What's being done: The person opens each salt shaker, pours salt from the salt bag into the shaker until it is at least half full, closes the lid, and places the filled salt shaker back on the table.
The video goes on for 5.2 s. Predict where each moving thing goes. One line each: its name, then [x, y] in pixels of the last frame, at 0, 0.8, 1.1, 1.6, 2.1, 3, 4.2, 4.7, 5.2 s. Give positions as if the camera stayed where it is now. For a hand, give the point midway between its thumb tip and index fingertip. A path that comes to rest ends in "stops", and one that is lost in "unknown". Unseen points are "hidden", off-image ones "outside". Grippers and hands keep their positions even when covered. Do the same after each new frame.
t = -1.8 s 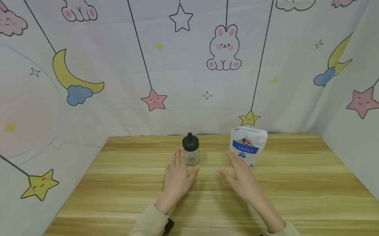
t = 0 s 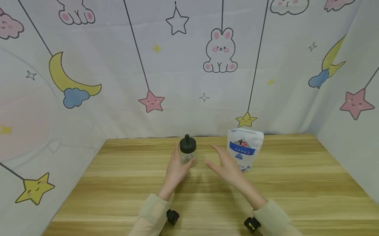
right hand: [204, 152] [196, 149] [193, 146] [189, 144] [185, 142] [181, 142] stops

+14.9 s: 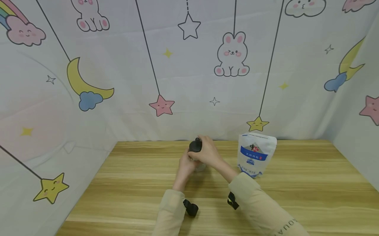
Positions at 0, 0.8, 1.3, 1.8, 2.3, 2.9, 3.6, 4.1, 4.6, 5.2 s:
black salt shaker lid: [195, 146] [196, 146] [196, 146] [197, 146] [199, 146] [202, 146] [206, 148] [209, 152] [210, 154] [211, 158]
right hand: [191, 144] [192, 145] [192, 145] [192, 145] [193, 145] [196, 145] [200, 147] [203, 151] [203, 153] [205, 157]

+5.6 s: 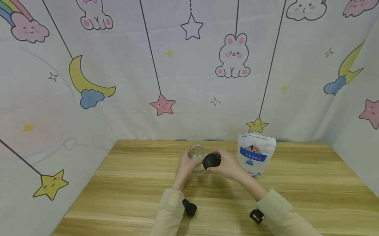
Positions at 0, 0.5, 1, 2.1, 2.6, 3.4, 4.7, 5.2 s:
black salt shaker lid: [211, 161] [211, 165] [210, 170] [208, 183] [208, 186] [209, 188] stops
right hand: [205, 160] [205, 164] [204, 170] [203, 182] [203, 185] [203, 187] [203, 187] [202, 181]

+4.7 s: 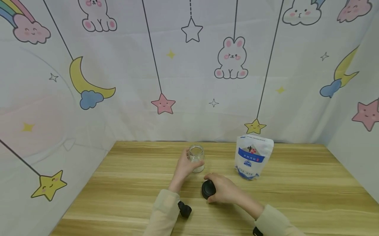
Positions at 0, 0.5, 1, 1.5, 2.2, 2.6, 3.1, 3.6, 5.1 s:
left hand: [194, 154] [193, 153] [192, 151] [194, 149] [201, 147] [205, 148] [210, 149] [217, 149] [231, 147]
right hand: [202, 188] [201, 182] [207, 173] [217, 173] [228, 174] [234, 175] [239, 174] [247, 174] [256, 173]

